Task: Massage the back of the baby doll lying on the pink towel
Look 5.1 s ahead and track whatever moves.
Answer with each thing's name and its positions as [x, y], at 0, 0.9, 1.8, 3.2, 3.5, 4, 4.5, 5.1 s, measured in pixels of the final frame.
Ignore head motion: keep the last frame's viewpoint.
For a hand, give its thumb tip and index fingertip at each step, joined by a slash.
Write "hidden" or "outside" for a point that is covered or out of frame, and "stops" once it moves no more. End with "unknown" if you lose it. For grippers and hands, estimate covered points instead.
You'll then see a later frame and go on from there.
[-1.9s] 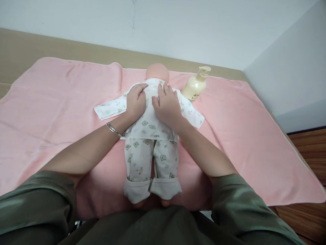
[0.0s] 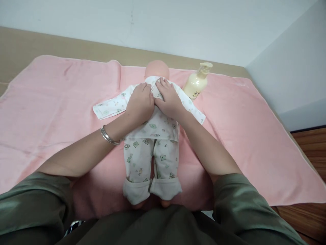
left hand: [153, 93]/[156, 88] [152, 93]/[156, 87] [156, 97]/[156, 88] [149, 90]/[151, 85] [153, 96]/[154, 87] [149, 90]/[151, 82] stops
right hand: [156, 96]/[155, 80] [157, 93]/[161, 84] [158, 92]/[160, 81] [158, 93]/[157, 93] [158, 92]/[160, 80] [155, 100]/[157, 86] [157, 93]/[159, 80] [157, 93]/[159, 80]

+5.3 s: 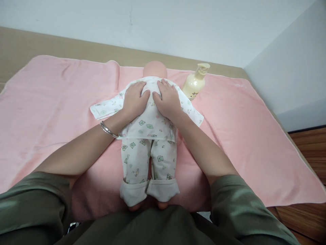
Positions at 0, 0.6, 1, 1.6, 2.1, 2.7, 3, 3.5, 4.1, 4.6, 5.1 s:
left hand: [147, 90]/[148, 83] [147, 90]/[149, 83] [147, 90]/[149, 83] [153, 96]/[156, 87] [150, 94]/[151, 86] [149, 90]/[152, 89] [154, 98]/[155, 88] [149, 91]/[153, 85] [150, 91]/[152, 85] [148, 92]/[152, 89] [152, 97]/[154, 88]
right hand: [155, 93]/[157, 81] [155, 93]/[157, 81] [155, 93]/[157, 81] [155, 92]/[159, 80] [157, 90]/[156, 88] [154, 97]/[150, 95] [157, 91]/[160, 82] [155, 98]/[152, 91] [156, 94]/[158, 80] [154, 97]/[156, 84] [157, 89]/[155, 85]

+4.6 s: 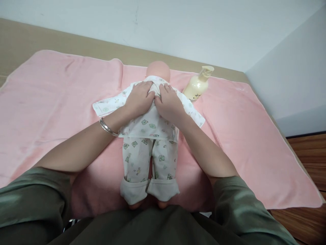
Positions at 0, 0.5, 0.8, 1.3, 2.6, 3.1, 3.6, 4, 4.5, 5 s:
left hand: [152, 91]/[156, 89] [156, 97]/[157, 88] [152, 89]/[155, 86] [155, 96]/[159, 90] [152, 90]/[156, 85] stops
right hand: [157, 97]/[159, 84] [161, 89]/[158, 85] [159, 94]/[158, 98] [163, 87]/[162, 92] [159, 90]/[156, 80] [159, 87]/[159, 76] [164, 85]/[163, 66] [158, 92]/[157, 83] [154, 92]/[156, 86] [215, 50]/[218, 34]

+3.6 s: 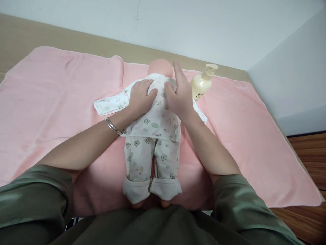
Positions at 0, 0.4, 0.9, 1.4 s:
right hand: [167, 83]/[166, 64] [160, 91]/[159, 82] [156, 91]/[158, 84] [221, 48]/[223, 31]

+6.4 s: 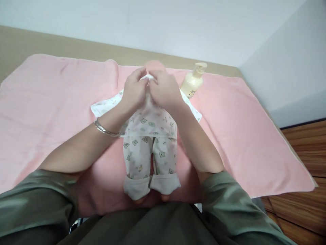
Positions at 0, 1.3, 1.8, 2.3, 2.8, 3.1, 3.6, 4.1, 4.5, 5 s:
right hand: [151, 80]/[143, 78] [150, 97]/[144, 85] [148, 98]/[141, 87] [147, 102]/[145, 88] [151, 97]/[153, 83] [153, 94]/[153, 81] [151, 97]/[157, 84] [157, 90]/[162, 80] [156, 92]/[158, 82] [154, 101]/[153, 89]

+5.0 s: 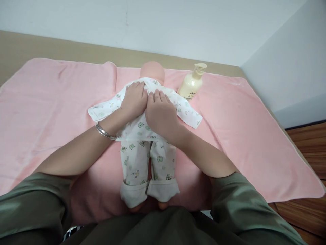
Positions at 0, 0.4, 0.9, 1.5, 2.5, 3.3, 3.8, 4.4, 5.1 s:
left hand: [144, 89]/[148, 91] [149, 95]/[155, 96] [147, 91]/[150, 89] [150, 95]/[151, 87] [147, 90]/[148, 89] [144, 88]/[145, 92] [145, 89]/[147, 92] [150, 92]/[151, 94] [150, 93]/[147, 96]
right hand: [151, 103]/[151, 91] [155, 91]/[161, 82] [153, 94]/[155, 85] [155, 92]/[158, 84] [153, 98]/[154, 89] [151, 103]/[151, 90] [153, 92]/[157, 83] [155, 88]/[156, 83] [155, 90]/[159, 81]

